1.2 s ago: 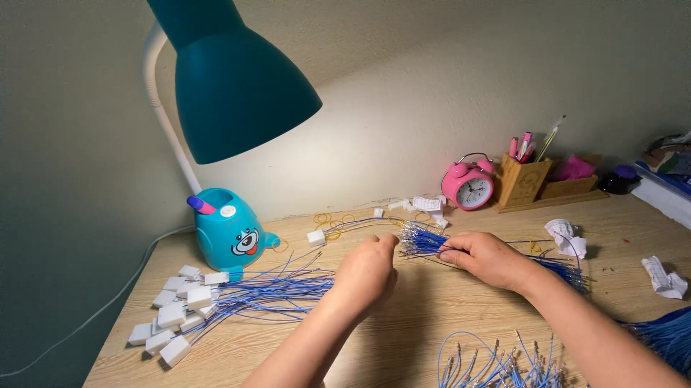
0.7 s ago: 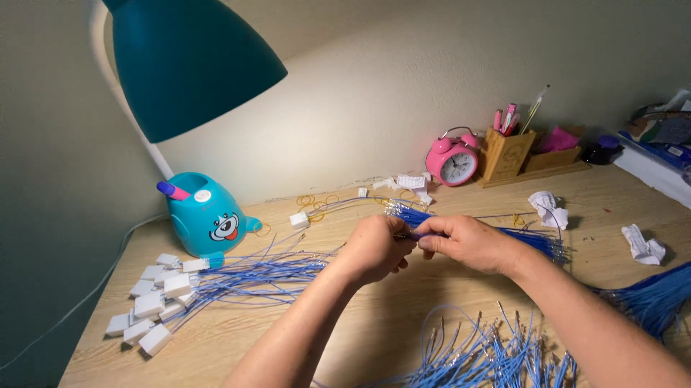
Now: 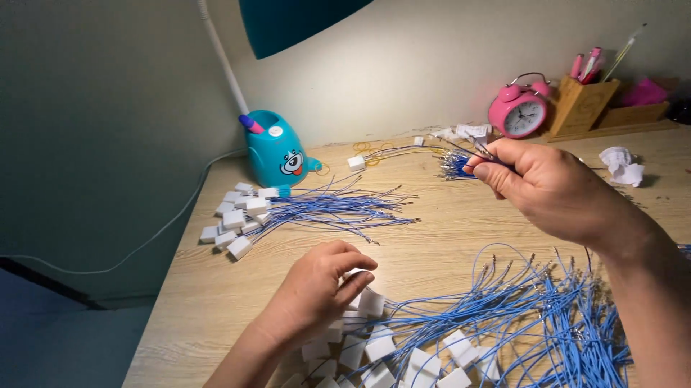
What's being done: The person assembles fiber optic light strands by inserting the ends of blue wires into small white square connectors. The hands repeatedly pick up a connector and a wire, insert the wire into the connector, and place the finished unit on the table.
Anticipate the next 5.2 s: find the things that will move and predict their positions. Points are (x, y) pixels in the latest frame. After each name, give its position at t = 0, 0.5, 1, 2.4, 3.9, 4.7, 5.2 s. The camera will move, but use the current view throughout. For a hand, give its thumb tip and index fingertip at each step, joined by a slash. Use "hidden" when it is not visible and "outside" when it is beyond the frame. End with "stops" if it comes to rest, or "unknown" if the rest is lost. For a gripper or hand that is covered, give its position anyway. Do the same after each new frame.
small bunch of dark blue wires: (482, 157) (473, 177) (490, 174) (448, 204) (439, 213) (431, 221) (426, 223)
white square connector with blue wire: hidden (359, 289) (340, 274) (379, 219) (388, 227) (395, 233) (398, 235)
left hand: (368, 274)/(373, 267) (355, 289)/(363, 286) (341, 295)/(353, 253) (381, 224)/(381, 208) (384, 229)/(387, 214) (393, 234)/(397, 219) (397, 236)/(400, 221)
right hand: (476, 168)/(469, 179) (461, 188)/(462, 208) (478, 190)/(476, 209) (428, 213)/(427, 223) (421, 219)/(434, 228) (417, 228)/(422, 233) (413, 229)/(417, 233)

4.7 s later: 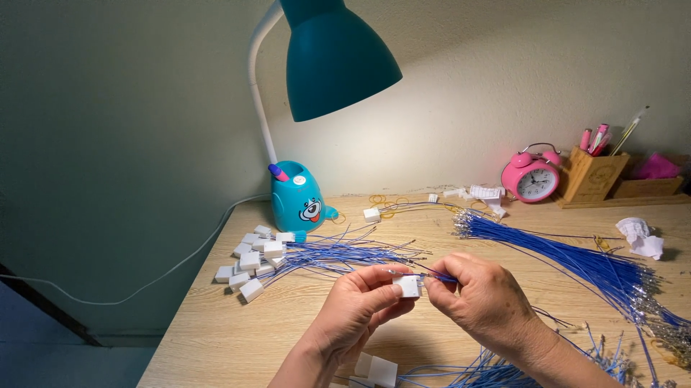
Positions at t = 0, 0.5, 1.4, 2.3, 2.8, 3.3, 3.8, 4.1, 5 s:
small bunch of dark blue wires: (443, 278) (438, 280) (461, 261) (473, 241) (457, 250) (492, 221) (462, 264) (460, 261) (455, 265)
white square connector with blue wire: (407, 287) (410, 290) (271, 249) (261, 250) stops
white square connector with blue wire: hidden hidden hidden (386, 385) (382, 350) (375, 277) (394, 278) stops
left hand: (405, 288)/(409, 273) (409, 290)/(413, 276) (250, 245)/(268, 233) outside/(390, 376) (391, 372)/(387, 340) (374, 280)/(382, 259) (388, 280)/(399, 262) stops
right hand: (429, 284)/(434, 289) (424, 285)/(429, 289) (453, 269)/(448, 271) (458, 244)/(457, 256) (445, 257)/(456, 283) (476, 232)/(480, 245) (439, 273)/(444, 285) (439, 269)/(444, 280) (437, 276)/(440, 282)

